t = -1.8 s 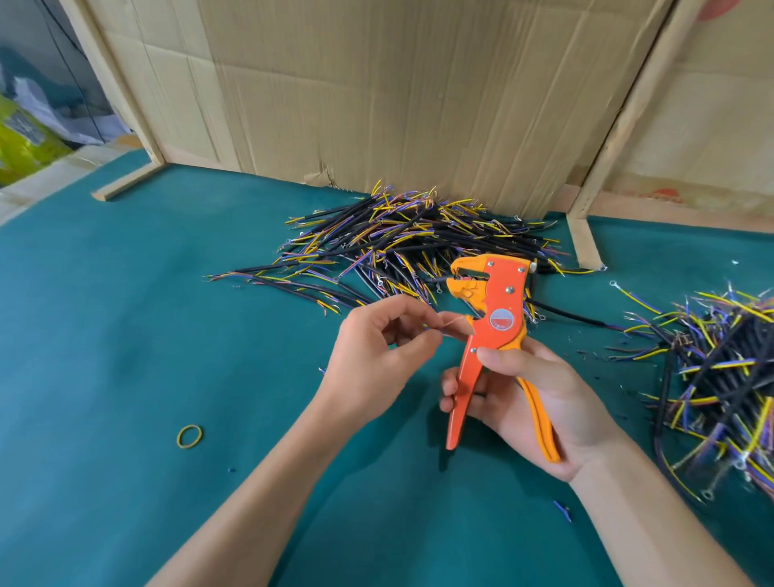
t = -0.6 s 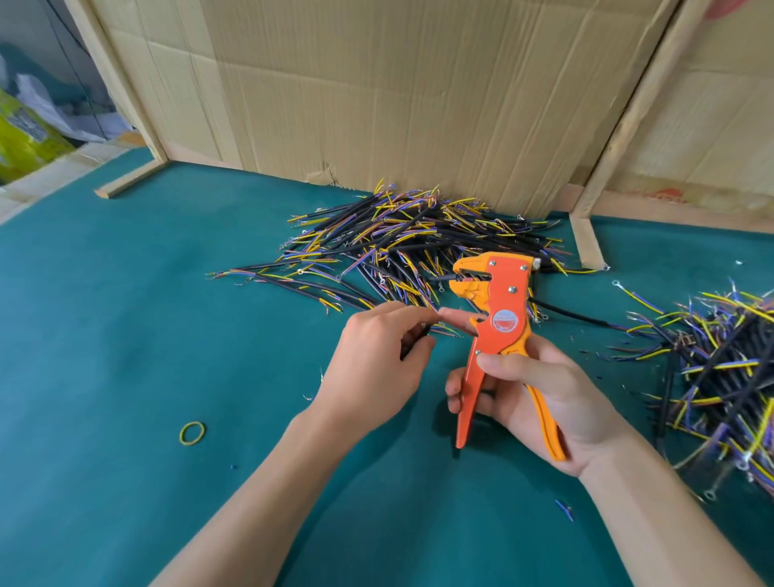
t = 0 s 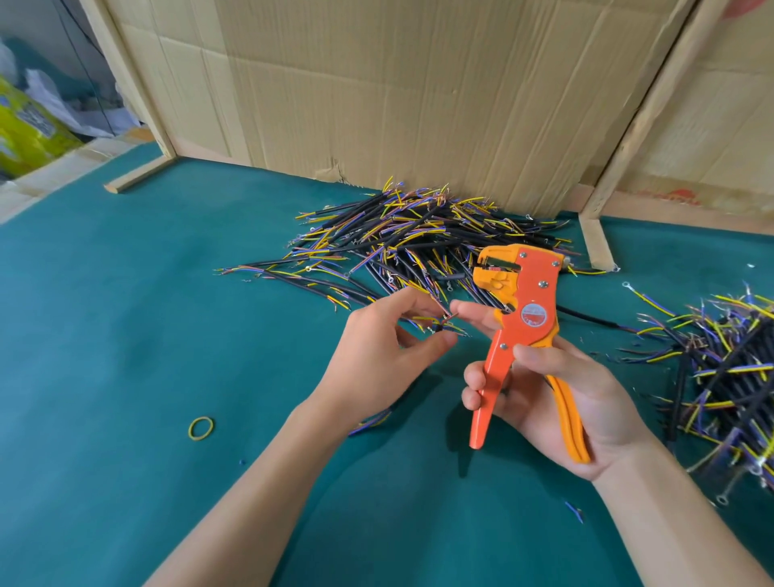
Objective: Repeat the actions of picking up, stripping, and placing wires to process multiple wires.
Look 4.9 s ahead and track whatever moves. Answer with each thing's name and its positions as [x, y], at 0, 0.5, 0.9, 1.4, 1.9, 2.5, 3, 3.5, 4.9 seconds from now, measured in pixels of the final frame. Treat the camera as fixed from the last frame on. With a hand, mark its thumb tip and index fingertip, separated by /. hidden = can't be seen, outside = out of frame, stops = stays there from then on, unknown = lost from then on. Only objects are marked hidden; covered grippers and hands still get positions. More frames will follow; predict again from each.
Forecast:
orange wire stripper: [530, 322] [526, 327] [511, 347] [512, 348] [513, 348] [514, 346] [512, 348] [514, 348] [505, 340]
black cable with colored leads: [405, 381] [396, 324] [394, 325] [394, 327] [395, 326] [393, 326] [394, 327] [395, 326] [388, 314]
left hand: [450, 334]/[442, 319] [440, 322]/[426, 304] [439, 324]/[429, 300] [437, 323]/[432, 300] [436, 321]/[429, 298] [436, 320]/[429, 298] [434, 321]/[429, 299] [434, 321]/[429, 301] [410, 297]/[429, 293]
right hand: [511, 352]/[454, 316] [502, 365]/[465, 336] [488, 401]/[446, 364] [482, 397]/[448, 372] [485, 393]/[455, 377] [486, 404]/[473, 378] [490, 418]/[473, 377] [480, 408]/[476, 380] [471, 395]/[451, 363]

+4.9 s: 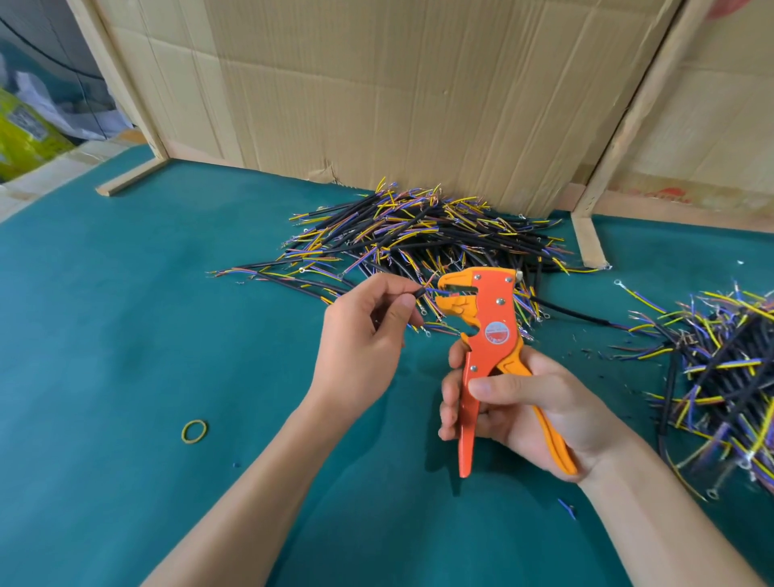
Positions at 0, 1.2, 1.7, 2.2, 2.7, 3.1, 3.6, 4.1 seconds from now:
orange wire stripper: [496, 339] [509, 333] [550, 411] [587, 318] [572, 315] [570, 316] [558, 315] [585, 308]
black cable with colored leads: [381, 315] [391, 315] [623, 321] hidden hidden hidden hidden hidden
black cable with colored leads: hidden hidden hidden hidden [383, 311] [382, 318] [423, 337] [476, 343]
left hand: [403, 297]/[422, 293] [410, 306]/[432, 301] [652, 234]/[683, 235] [444, 272]/[454, 275] [369, 288]/[344, 304] [364, 309]/[361, 327] [415, 318]/[420, 322] [466, 363]/[468, 350]
right hand: [463, 395]/[443, 363] [461, 381]/[468, 368] [490, 344]/[492, 344] [543, 334]/[519, 321] [536, 329]/[511, 316] [535, 328]/[511, 316] [527, 336]/[483, 319] [550, 325]/[501, 300]

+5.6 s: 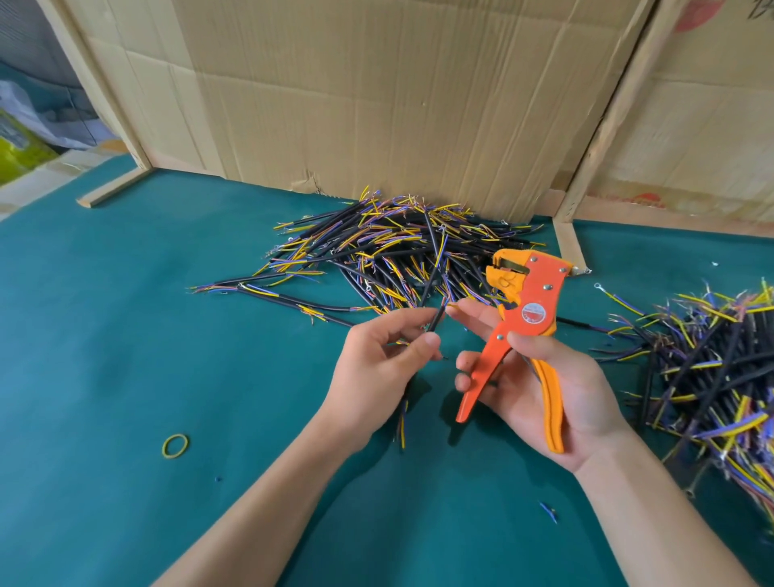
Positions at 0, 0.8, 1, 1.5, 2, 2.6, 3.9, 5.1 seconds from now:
orange wire stripper: [531, 320] [527, 322] [513, 330] [499, 335] [543, 315] [503, 329] [551, 314] [497, 330]
black cable with colored leads: [414, 369] [403, 324] [395, 343] [409, 330] [436, 327] stops
black cable with colored leads: [278, 299] [278, 299] [278, 299] [278, 299] [325, 315] [359, 282] [389, 278] [382, 384]
left hand: [431, 338]/[437, 317] [420, 331]/[423, 292] [422, 343]/[440, 305] [417, 332]/[418, 323] [314, 319]/[328, 306] [341, 282]/[354, 274] [340, 272]/[342, 278] [428, 325]/[409, 317]
right hand: [503, 344]/[456, 312] [504, 349]/[449, 316] [483, 366]/[439, 320] [468, 368]/[431, 329] [510, 331]/[493, 293] [476, 355]/[440, 324] [529, 320]/[477, 307] [471, 360]/[425, 324]

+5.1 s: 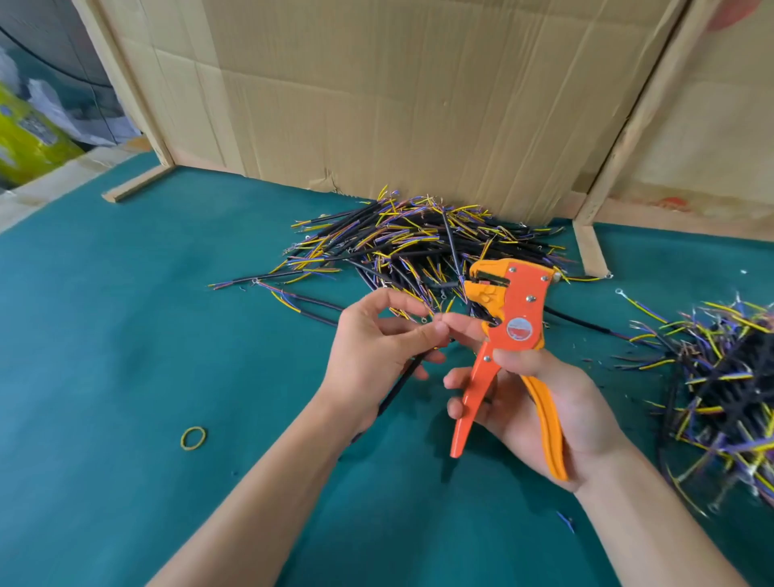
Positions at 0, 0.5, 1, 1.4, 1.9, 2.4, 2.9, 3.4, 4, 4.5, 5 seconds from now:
orange wire stripper: [518, 334] [513, 338] [523, 332] [505, 342] [516, 338] [521, 335] [530, 331] [499, 354] [509, 352] [534, 333] [497, 345]
black cable with colored leads: [399, 385] [402, 334] [412, 339] [381, 405] [391, 387] [372, 415] [395, 330] [388, 332] [391, 333] [380, 321] [383, 321]
left hand: [446, 326]/[427, 318] [427, 321]/[434, 309] [431, 325]/[447, 300] [422, 333]/[446, 314] [441, 340]/[415, 319] [438, 338]/[443, 322] [431, 323]/[435, 319] [421, 314]/[424, 309] [425, 318]/[428, 311] [407, 305]/[415, 302] [408, 307]/[414, 321]
right hand: [491, 363]/[443, 326] [481, 368]/[436, 328] [501, 352]/[441, 328] [479, 366]/[436, 335] [490, 363]/[444, 328] [501, 363]/[445, 326] [501, 361]/[452, 322] [472, 400]/[431, 372] [465, 377]/[445, 377] [496, 360]/[475, 341] [477, 349]/[445, 341]

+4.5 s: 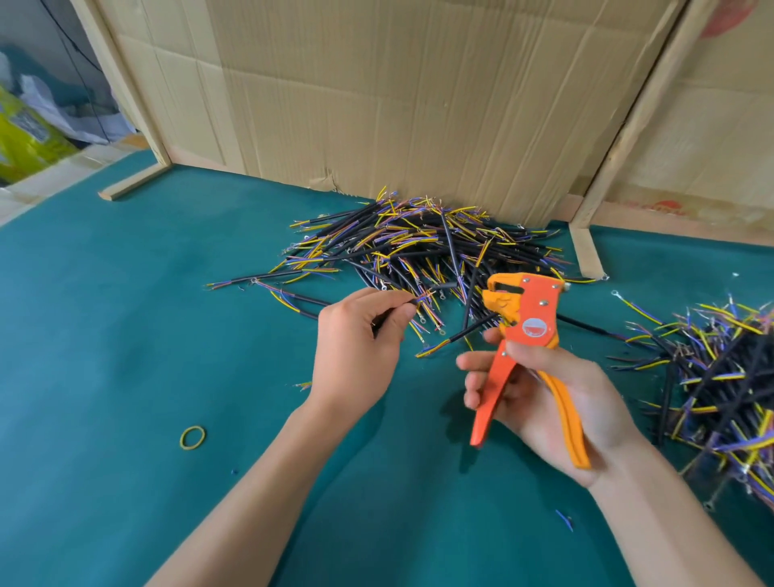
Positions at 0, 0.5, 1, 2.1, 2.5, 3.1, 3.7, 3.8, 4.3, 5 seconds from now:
orange wire stripper: [532, 333] [495, 344] [495, 349] [501, 349] [504, 350] [502, 351] [521, 339] [528, 337] [530, 339] [521, 337]
black cable with colored leads: [380, 321] [383, 320] [390, 326] [391, 325] [391, 327] [391, 327] [388, 321] [388, 390] [686, 326] [686, 326]
black cable with colored leads: [310, 315] [310, 315] [310, 315] [310, 315] [310, 315] [310, 315] [310, 315] [310, 315] [310, 315] [394, 352]
left hand: [406, 305]/[414, 301] [407, 306]/[413, 321] [412, 313]/[415, 332] [412, 311]/[420, 329] [417, 313]/[425, 332] [415, 313]/[427, 330] [412, 310]/[419, 328] [419, 305]/[426, 318] [559, 257]/[562, 256] [353, 349]/[360, 349]
right hand: [495, 359]/[474, 341] [476, 349]/[443, 341] [461, 389]/[440, 364] [472, 406]/[449, 371] [469, 396]/[459, 376] [460, 398]/[465, 384] [480, 371]/[470, 353] [492, 366]/[473, 344] [498, 359]/[477, 349] [488, 367]/[471, 346]

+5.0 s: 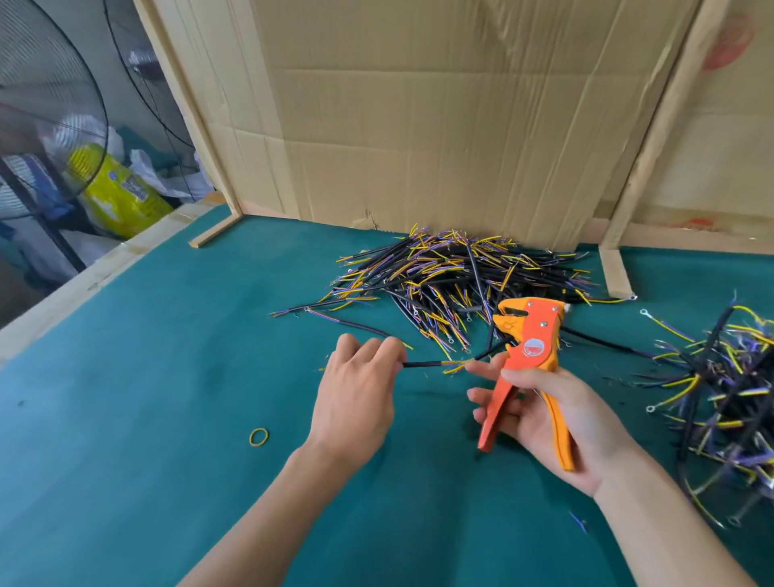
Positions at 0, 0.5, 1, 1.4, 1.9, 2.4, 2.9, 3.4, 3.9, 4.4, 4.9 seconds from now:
orange wire stripper: [532, 353] [593, 334] [573, 341] [540, 349] [558, 342] [544, 347] [546, 347] [536, 351] [527, 360] [522, 364] [523, 364]
black cable with colored leads: [414, 364] [478, 345] [450, 336] [425, 357] [450, 399] [445, 404] [445, 388] [439, 389] [426, 349] stops
left hand: [388, 366]/[394, 366] [446, 340]/[433, 327] [414, 307]/[434, 306] [440, 301]/[445, 298] [476, 348]/[472, 344] [465, 346]/[464, 343] [468, 352]/[459, 352] [461, 345]/[462, 347] [449, 331]/[450, 341] [452, 334]/[454, 343] [454, 334]/[455, 344]
right hand: [501, 379]/[490, 362] [558, 349]/[531, 333] [543, 358]/[521, 350] [522, 380]/[494, 365] [523, 368]/[495, 336] [510, 375]/[486, 349] [516, 374]/[488, 343] [510, 376]/[481, 344] [504, 391]/[477, 374] [491, 401]/[473, 385] [491, 399]/[473, 387]

